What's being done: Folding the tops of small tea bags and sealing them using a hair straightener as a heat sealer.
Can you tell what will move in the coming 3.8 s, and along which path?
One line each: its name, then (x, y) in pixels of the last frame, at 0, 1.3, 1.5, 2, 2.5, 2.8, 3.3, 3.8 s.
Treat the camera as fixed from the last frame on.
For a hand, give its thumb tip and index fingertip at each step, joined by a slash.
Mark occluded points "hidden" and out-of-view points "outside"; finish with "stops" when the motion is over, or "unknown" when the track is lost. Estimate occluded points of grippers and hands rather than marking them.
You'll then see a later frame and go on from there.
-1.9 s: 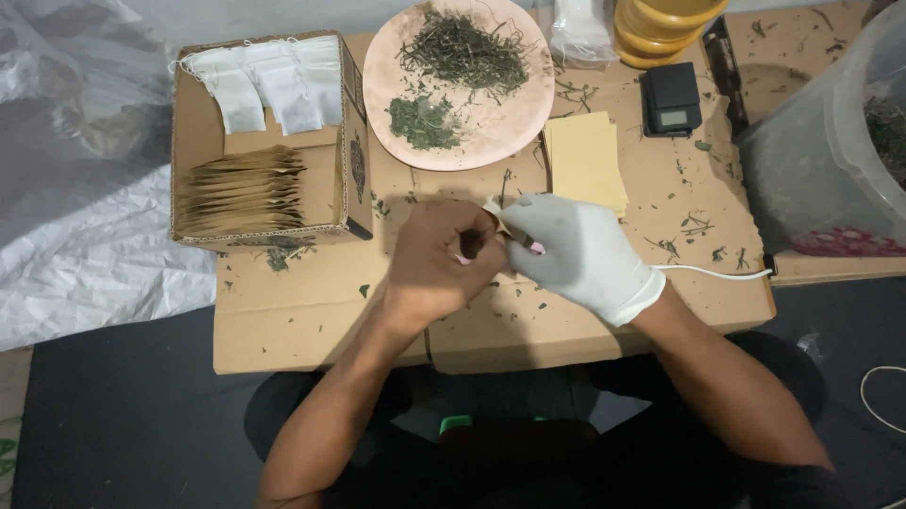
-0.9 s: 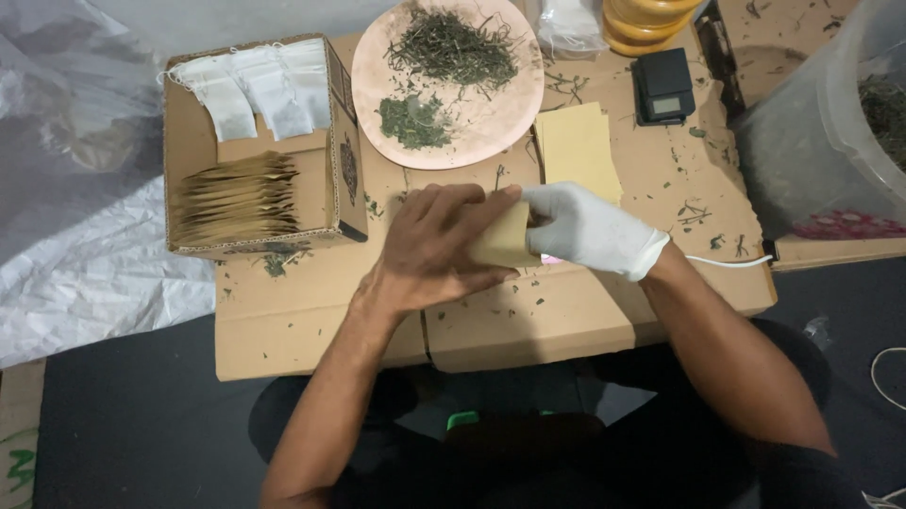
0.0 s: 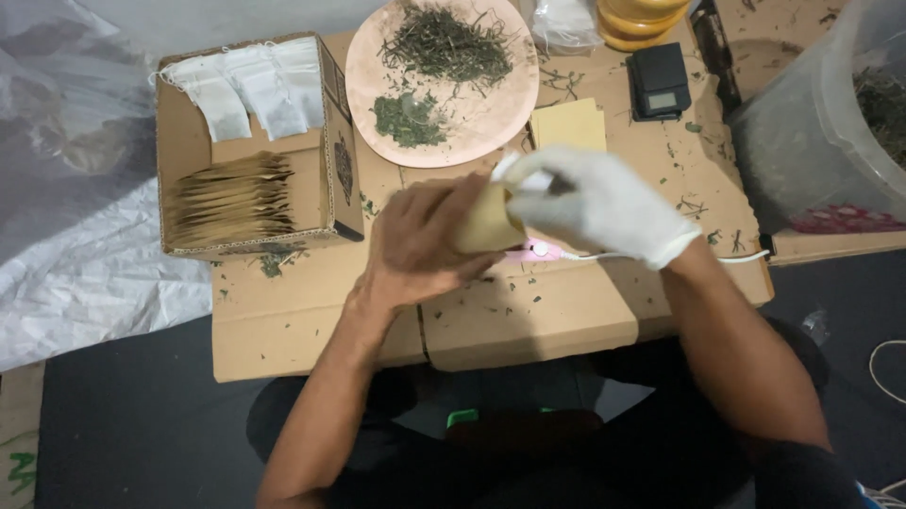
brown paper pouch: (488, 222) (477, 218) (471, 212) stops
white tea bag: (515, 173) (513, 172) (501, 172) (499, 182) (505, 192) (506, 189) (499, 186) (493, 193)
left hand: (496, 253)/(494, 215) (507, 258)/(467, 163) (499, 245)/(454, 159) (489, 237)/(447, 162) (492, 241)/(463, 166) (493, 242)/(465, 169) (491, 241)/(464, 168) (489, 235)/(466, 170)
right hand: (528, 215)/(512, 185) (526, 190)/(520, 168) (516, 186)/(504, 158) (513, 203)/(507, 146) (512, 208)/(515, 119) (500, 200)/(498, 188) (495, 204)/(500, 199) (497, 208)/(488, 202)

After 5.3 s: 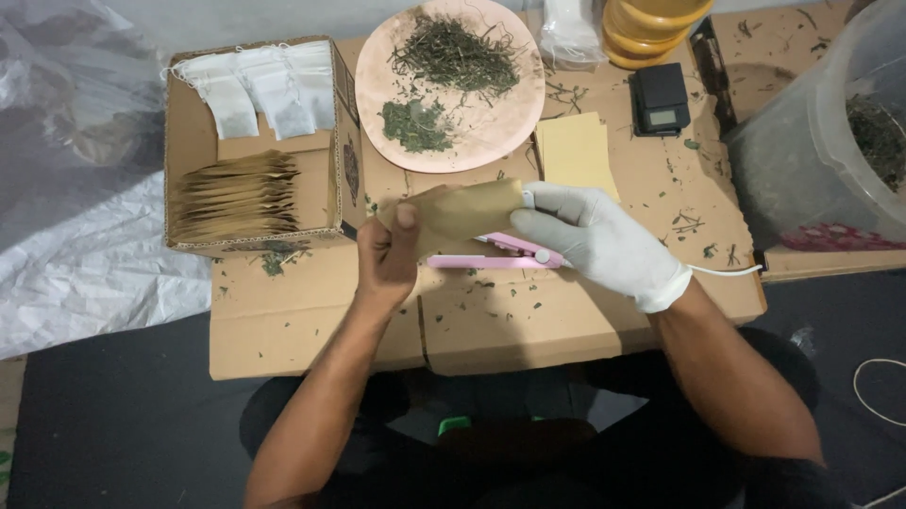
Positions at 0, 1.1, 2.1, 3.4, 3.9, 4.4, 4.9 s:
brown paper pouch: (456, 212) (481, 240) (479, 238) (475, 208) (480, 224) (480, 239) (476, 254)
left hand: (405, 186)/(435, 244) (467, 245)/(497, 208) (468, 251)/(495, 188) (410, 215)/(431, 150) (478, 228)/(479, 217) (469, 222)/(463, 226) (461, 221)/(457, 238)
right hand: (519, 216)/(501, 223) (512, 284)/(481, 250) (510, 264)/(488, 246) (480, 256)/(476, 238) (490, 228)/(497, 230) (490, 224)/(498, 235) (490, 233)/(495, 243)

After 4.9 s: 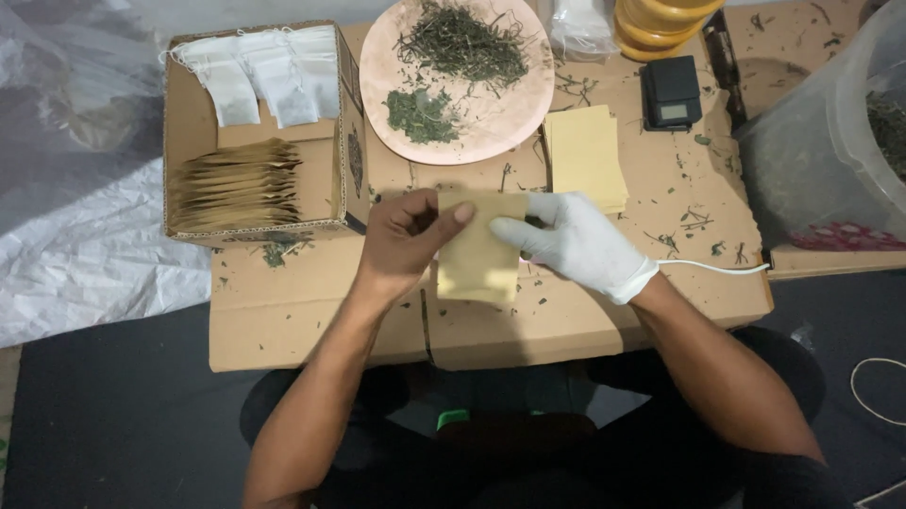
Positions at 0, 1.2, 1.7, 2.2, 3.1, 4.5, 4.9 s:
brown paper pouch: (480, 246) (490, 262) (486, 267) (490, 255) (468, 197) (442, 175) (475, 207)
pink hair straightener: (525, 256) (525, 256) (525, 256) (525, 256) (525, 256) (544, 164) (527, 170)
left hand: (465, 213)/(461, 230) (445, 219)/(454, 205) (445, 225)/(462, 218) (450, 231)/(480, 214) (454, 213)/(454, 204) (428, 197)/(431, 187) (457, 209)/(461, 190)
right hand: (495, 225)/(500, 235) (519, 211)/(499, 195) (516, 227)/(501, 211) (512, 221)/(507, 217) (538, 187)/(524, 167) (561, 211)/(557, 141) (538, 221)/(528, 156)

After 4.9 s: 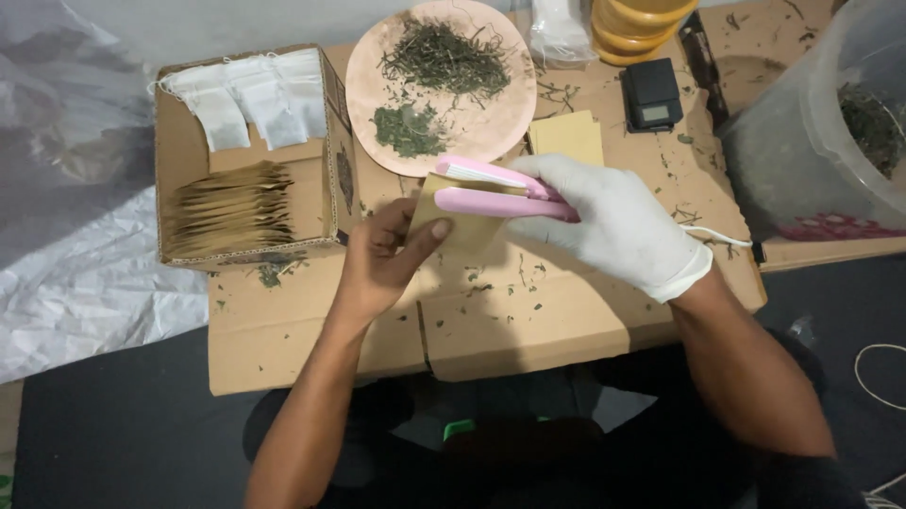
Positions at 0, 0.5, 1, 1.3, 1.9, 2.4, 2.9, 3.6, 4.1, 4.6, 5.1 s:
brown paper pouch: (460, 226) (466, 232) (469, 233) (471, 237) (477, 272) (477, 280) (484, 284) (486, 272) (487, 238) (483, 237) (479, 241)
pink hair straightener: (503, 192) (507, 197) (506, 197) (504, 204) (493, 237) (493, 243) (492, 248) (494, 242) (497, 236) (486, 231) (481, 232)
left hand: (441, 230)/(445, 211) (451, 239)/(452, 219) (456, 241)/(456, 232) (456, 245)/(454, 214) (473, 256)/(474, 224) (468, 258)/(477, 232) (478, 269)/(493, 252) (469, 260)/(487, 248) (461, 250)/(466, 240) (452, 243)/(454, 242) (445, 246)/(455, 247)
right hand: (521, 238)/(506, 175) (529, 235)/(512, 182) (527, 235)/(511, 188) (526, 237)/(511, 185) (507, 262)/(499, 223) (504, 266)/(496, 230) (505, 275)/(499, 239) (504, 267)/(499, 231) (512, 257)/(503, 222) (501, 242)/(501, 214) (509, 240)/(498, 206)

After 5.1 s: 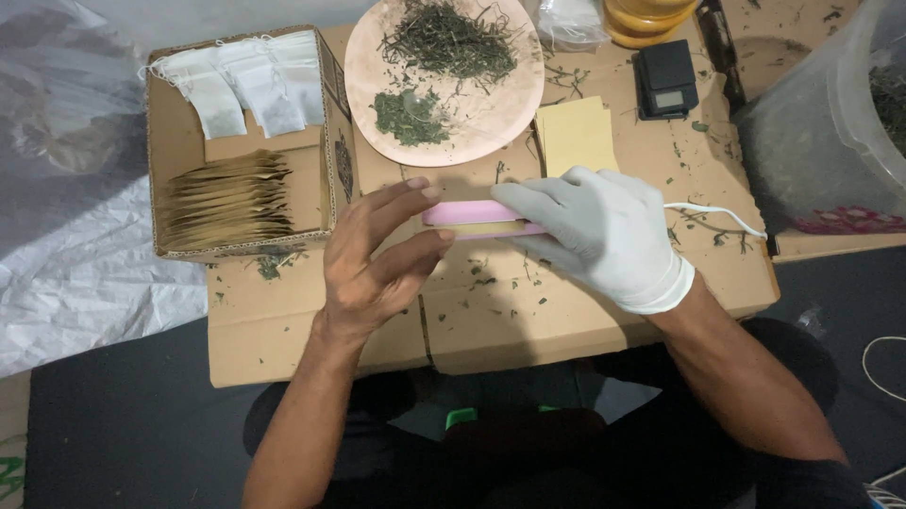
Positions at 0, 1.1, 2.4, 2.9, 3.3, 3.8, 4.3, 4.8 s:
brown paper pouch: (481, 229) (470, 247) hidden hidden (484, 257) (482, 246) (482, 237) (454, 249)
pink hair straightener: (484, 219) (470, 242) (479, 267) (480, 264) (474, 255) (481, 242) (486, 230) (471, 236)
left hand: (446, 235)/(457, 236) (453, 236)/(452, 225) (463, 253)/(461, 250) (465, 264)/(462, 253) (469, 270)/(463, 249) (452, 257)/(459, 227) (446, 245)/(452, 210) (476, 254)/(461, 222)
right hand: (513, 228)/(502, 192) (485, 246)/(480, 223) (480, 279)/(485, 254) (482, 278)/(483, 255) (485, 273)/(481, 248) (497, 253)/(494, 228) (505, 240)/(504, 214) (490, 244)/(488, 219)

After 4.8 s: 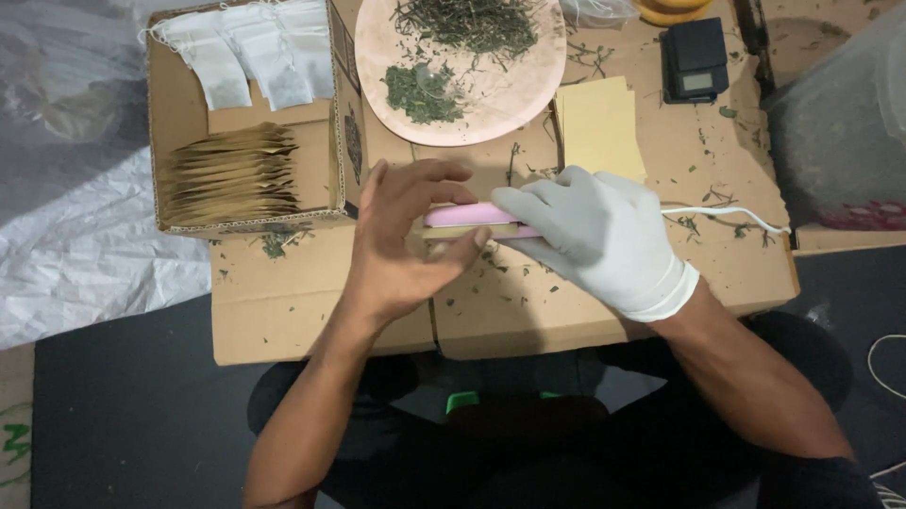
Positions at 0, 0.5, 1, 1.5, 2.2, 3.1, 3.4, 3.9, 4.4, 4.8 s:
brown paper pouch: (467, 233) (463, 237) (468, 235) (482, 228) (492, 217) (483, 225) stops
pink hair straightener: (486, 221) (480, 225) (482, 221) (488, 215) (497, 208) (522, 182) stops
left hand: (490, 240)/(476, 205) (503, 242)/(481, 203) (488, 244)/(473, 203) (463, 234)/(464, 194) (448, 222)/(455, 180) (455, 196)/(475, 210) (452, 194)/(478, 201) (454, 199)/(477, 202) (458, 201)/(478, 216) (459, 200)/(475, 222)
right hand: (505, 229)/(504, 203) (502, 236)/(496, 205) (508, 232)/(501, 199) (516, 223)/(508, 193) (524, 224)/(517, 188) (526, 220)/(531, 176) stops

